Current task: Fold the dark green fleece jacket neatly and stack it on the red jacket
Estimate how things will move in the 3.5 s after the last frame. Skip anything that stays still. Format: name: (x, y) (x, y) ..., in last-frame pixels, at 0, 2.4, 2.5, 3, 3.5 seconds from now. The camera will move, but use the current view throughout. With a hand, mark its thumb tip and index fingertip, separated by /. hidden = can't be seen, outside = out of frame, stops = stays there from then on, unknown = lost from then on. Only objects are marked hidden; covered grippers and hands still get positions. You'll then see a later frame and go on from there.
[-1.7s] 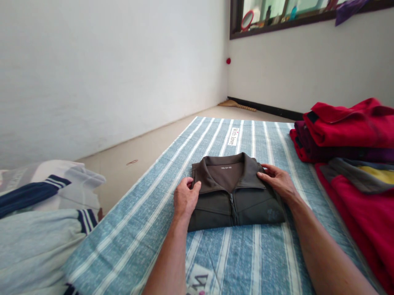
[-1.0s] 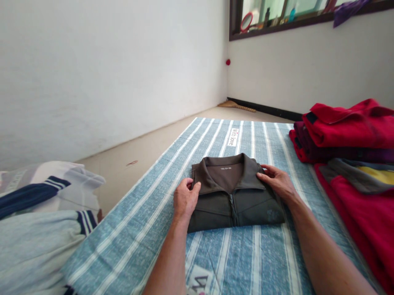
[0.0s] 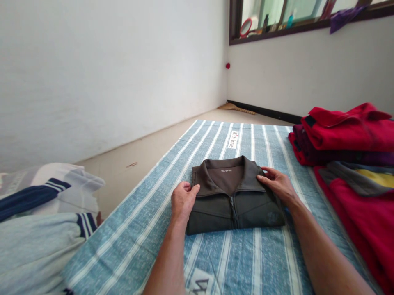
dark green fleece jacket: (233, 197) (267, 195) (290, 197) outside outside
left hand: (198, 185)/(193, 184) (229, 174)/(219, 161) (246, 172)/(232, 157) (381, 159)/(346, 141) (355, 182)/(332, 168)
right hand: (257, 176)/(258, 169) (314, 164)/(311, 155) (348, 163)/(341, 153) outside outside

